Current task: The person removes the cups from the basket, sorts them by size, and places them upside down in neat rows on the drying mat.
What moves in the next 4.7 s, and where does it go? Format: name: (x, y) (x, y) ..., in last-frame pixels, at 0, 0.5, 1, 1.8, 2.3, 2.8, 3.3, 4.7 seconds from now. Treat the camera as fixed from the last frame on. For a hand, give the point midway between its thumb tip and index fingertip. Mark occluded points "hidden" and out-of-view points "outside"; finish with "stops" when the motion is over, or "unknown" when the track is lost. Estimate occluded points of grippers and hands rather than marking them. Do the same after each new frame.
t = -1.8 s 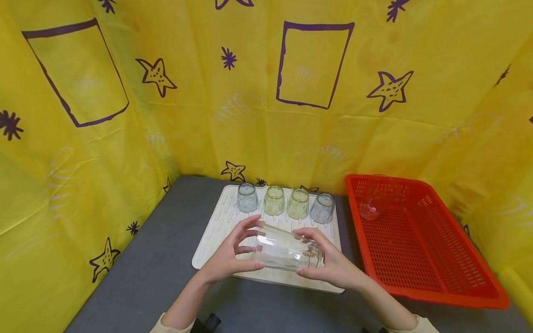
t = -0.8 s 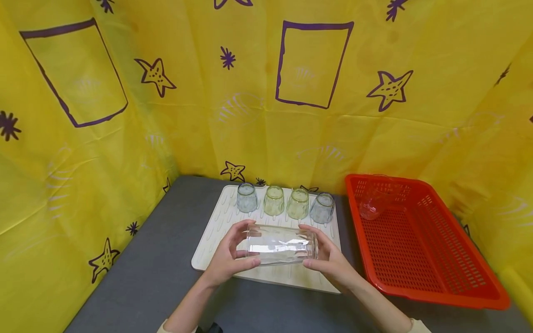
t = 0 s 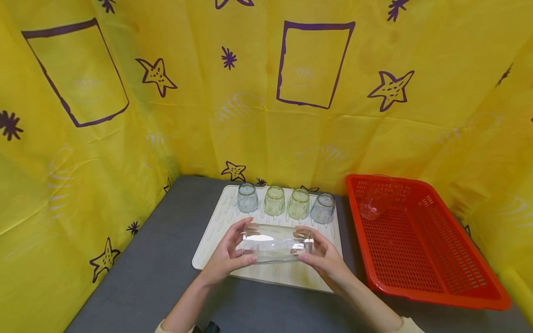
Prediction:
tall clear glass: (277, 242) (270, 231) (257, 226) (243, 225) stops
left hand: (250, 239) (210, 226) (197, 231) (195, 233) (198, 235) (202, 238) (202, 239) unknown
right hand: (293, 243) (284, 227) (261, 217) (237, 216) (232, 215) (234, 216) (253, 214) (390, 175)

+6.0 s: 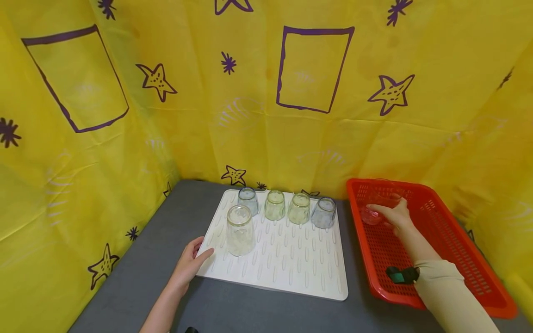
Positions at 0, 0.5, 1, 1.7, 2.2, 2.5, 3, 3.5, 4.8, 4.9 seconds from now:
tall pink glass: (377, 203) (378, 203) (384, 199) (394, 193) (391, 197) (377, 201) (353, 213) (330, 228) (304, 251) (301, 253)

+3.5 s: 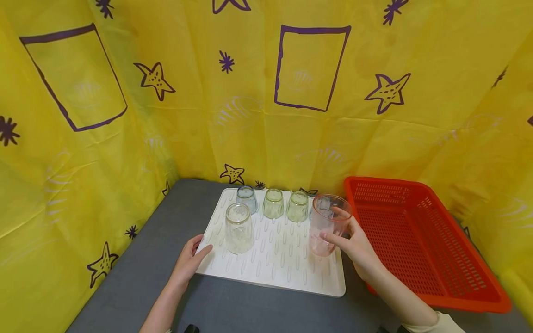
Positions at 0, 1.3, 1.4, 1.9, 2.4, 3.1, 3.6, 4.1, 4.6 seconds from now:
tall pink glass: (327, 225) (301, 247) (299, 249) (294, 254) (293, 253) (294, 248) (293, 249) (294, 256) (293, 259)
left hand: (201, 243) (274, 246) (277, 246) (288, 250) (284, 249) (264, 240) (261, 241) (262, 246) (265, 255)
right hand: (325, 226) (298, 248) (296, 250) (290, 257) (290, 258) (299, 251) (298, 253) (299, 259) (299, 262)

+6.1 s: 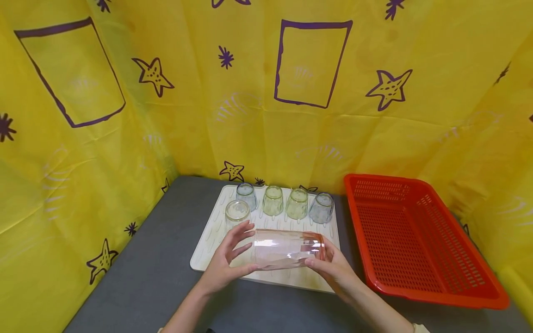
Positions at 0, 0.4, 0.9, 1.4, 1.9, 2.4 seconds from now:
tall pink glass: (288, 249) (292, 243) (291, 235) (284, 232) (281, 231) (277, 230)
left hand: (248, 245) (217, 237) (207, 238) (205, 242) stops
right hand: (302, 248) (307, 240) (299, 230) (287, 225) (278, 223) (272, 223)

